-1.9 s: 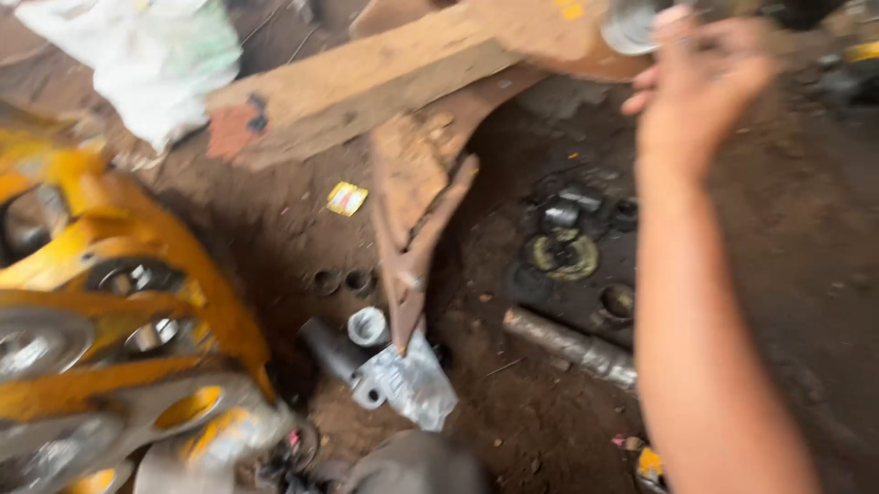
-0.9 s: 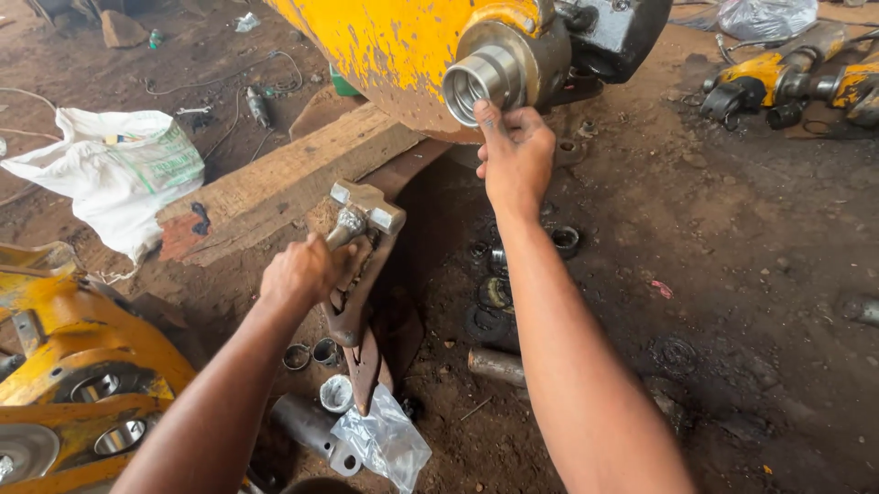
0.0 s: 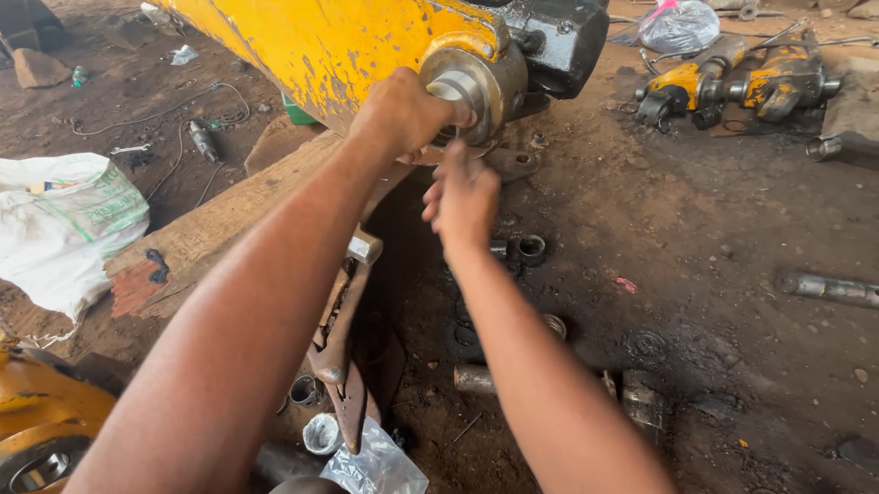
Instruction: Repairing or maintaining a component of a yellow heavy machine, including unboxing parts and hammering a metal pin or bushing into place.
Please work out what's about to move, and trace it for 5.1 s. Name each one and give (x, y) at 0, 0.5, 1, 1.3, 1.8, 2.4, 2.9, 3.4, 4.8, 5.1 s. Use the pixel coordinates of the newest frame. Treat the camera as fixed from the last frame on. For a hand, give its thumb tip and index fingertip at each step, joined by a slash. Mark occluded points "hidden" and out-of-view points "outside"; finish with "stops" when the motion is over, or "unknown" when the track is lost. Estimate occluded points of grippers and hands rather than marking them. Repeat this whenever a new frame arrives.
steel sledgehammer with metal handle: (357, 248) (344, 259) (406, 258) (504, 245) (412, 168) (436, 159) (452, 158) (459, 181) (504, 225) (432, 374)
shiny steel bushing: (453, 104) (436, 114) (430, 96) (426, 110) (472, 109) (487, 97) (493, 105) (421, 126) (426, 123) (425, 130)
left hand: (471, 114)/(428, 134) (457, 120)/(420, 123) (429, 70)/(449, 102) (406, 142)/(427, 130) (490, 173)/(488, 156) (517, 163)/(510, 142) (543, 176)/(541, 168) (474, 144)/(421, 122) (419, 131)/(413, 127) (423, 133)/(410, 135)
right hand: (455, 142)/(440, 175) (270, 299)/(279, 305) (420, 304)/(415, 266) (498, 285)/(532, 237) (431, 197)/(468, 156) (455, 196)/(494, 157) (462, 192)/(504, 162) (471, 211)/(513, 176) (538, 259)/(531, 201) (470, 372)/(450, 323)

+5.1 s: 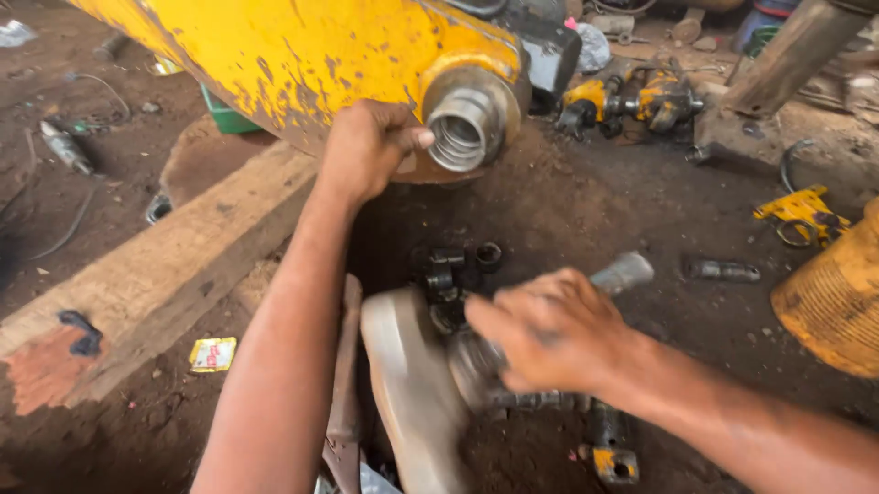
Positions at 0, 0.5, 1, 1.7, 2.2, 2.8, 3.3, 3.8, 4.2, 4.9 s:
steel sledgehammer with metal handle: (481, 368) (524, 309) (464, 232) (415, 244) (459, 288) (441, 224) (466, 329) (478, 326) (446, 288) (526, 413)
left hand: (435, 133)/(418, 136) (442, 142)/(427, 137) (483, 195)/(496, 182) (450, 210)/(460, 197) (455, 193)/(458, 175) (482, 230)/(500, 219) (484, 105)/(479, 98) (526, 59)/(485, 115) outside/(356, 6) (433, 249)/(432, 273)
right hand: (513, 360)/(482, 317) (528, 299)/(516, 254) (518, 247)/(476, 194) (479, 253)/(454, 202) (527, 290)/(486, 224) (521, 260)/(516, 227) (503, 338)/(477, 291) (524, 328)/(513, 310) (484, 300)/(465, 270) (552, 425)/(537, 395)

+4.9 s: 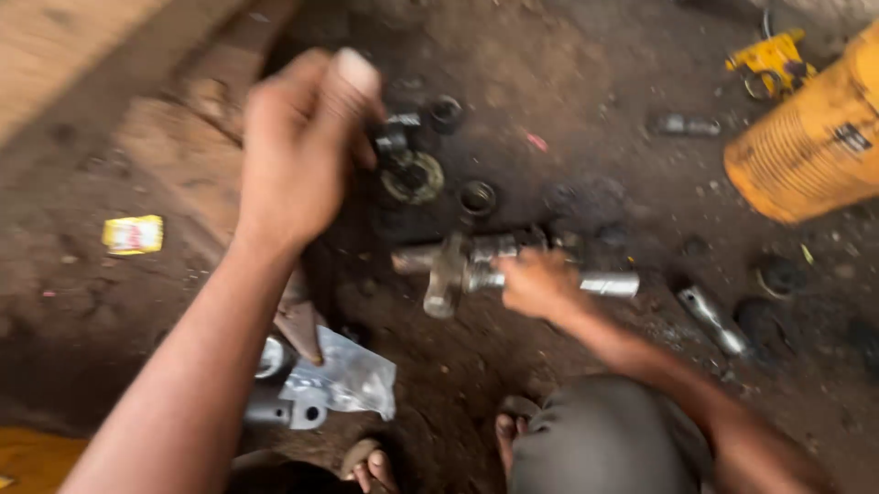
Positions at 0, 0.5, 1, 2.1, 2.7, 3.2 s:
steel sledgehammer with metal handle: (488, 279) (516, 296) stops
large steel pivot pin: (478, 251) (478, 251) (468, 256) (448, 362) outside outside
left hand: (363, 66)/(369, 112) (479, 246)/(454, 238) (448, 264)/(433, 260) (177, 164)/(238, 204) (340, 234)/(396, 235) (16, 17)/(221, 94)
right hand: (513, 289)/(498, 262) (529, 291)/(530, 260) (512, 278)/(492, 236) outside/(513, 489) (389, 136)/(415, 170) outside/(304, 48)

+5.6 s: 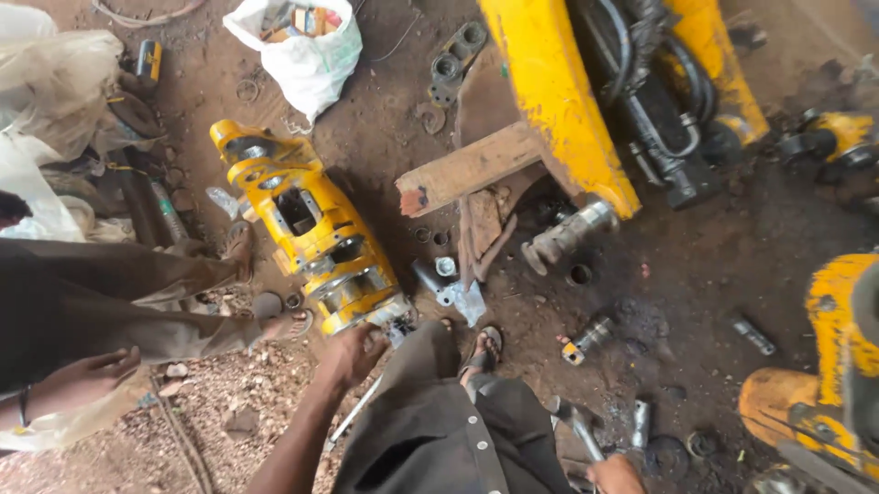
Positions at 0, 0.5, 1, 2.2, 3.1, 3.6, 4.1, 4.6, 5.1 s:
steel sledgehammer with metal handle: hidden (608, 493) outside (545, 298) (605, 364) (591, 363) (566, 341) (539, 324) hidden
left hand: (383, 340)/(372, 331) (393, 294)/(391, 286) (373, 371)/(365, 362) (578, 245)/(571, 248) (578, 249)/(571, 250) (576, 248)/(569, 245) (577, 249)/(571, 246) (576, 249)/(566, 248) (579, 248)/(573, 246)

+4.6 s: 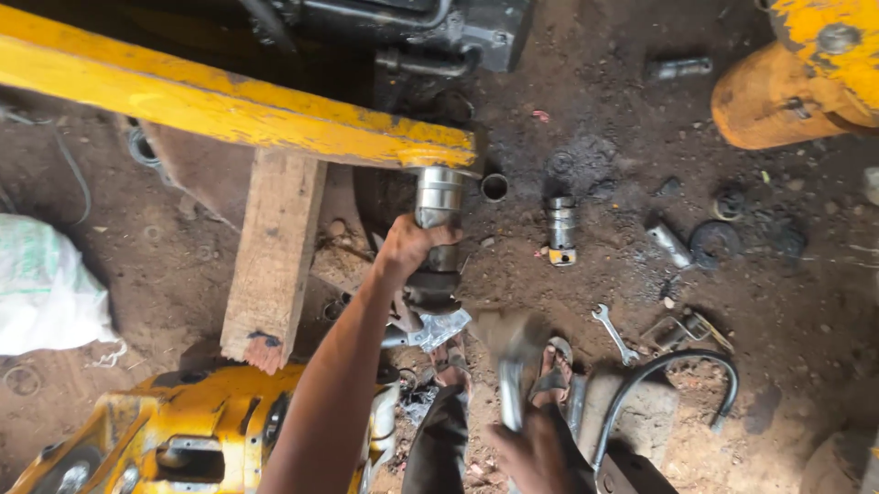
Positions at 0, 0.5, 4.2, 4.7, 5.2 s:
left hand: (459, 236)/(449, 233) (461, 239)/(453, 231) (275, 245)/(239, 244) (314, 322)/(293, 322) (330, 405)/(314, 402)
right hand: (495, 428)/(504, 407) (514, 431)/(504, 418) unknown

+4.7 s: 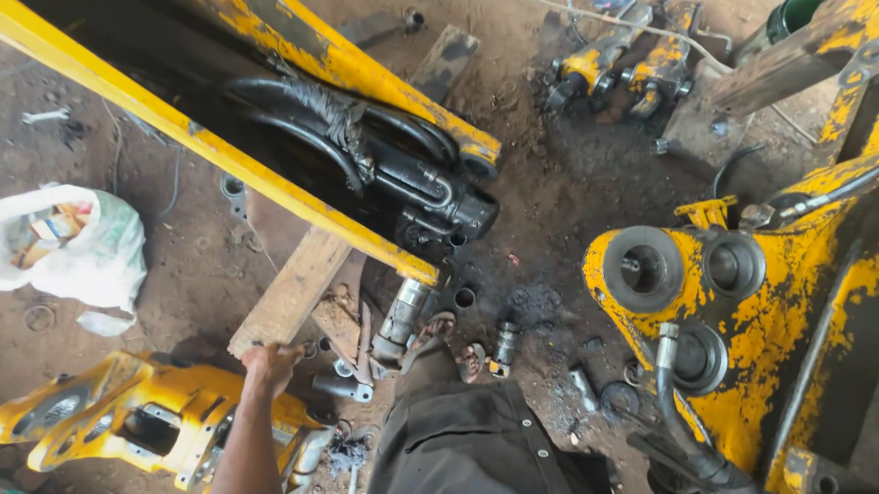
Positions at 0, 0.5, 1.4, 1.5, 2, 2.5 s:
steel sledgehammer with metal handle: hidden hidden (500, 368) (499, 357) (418, 386) (418, 386)
left hand: (302, 352)/(288, 348) (292, 408)/(280, 404) outside outside outside outside

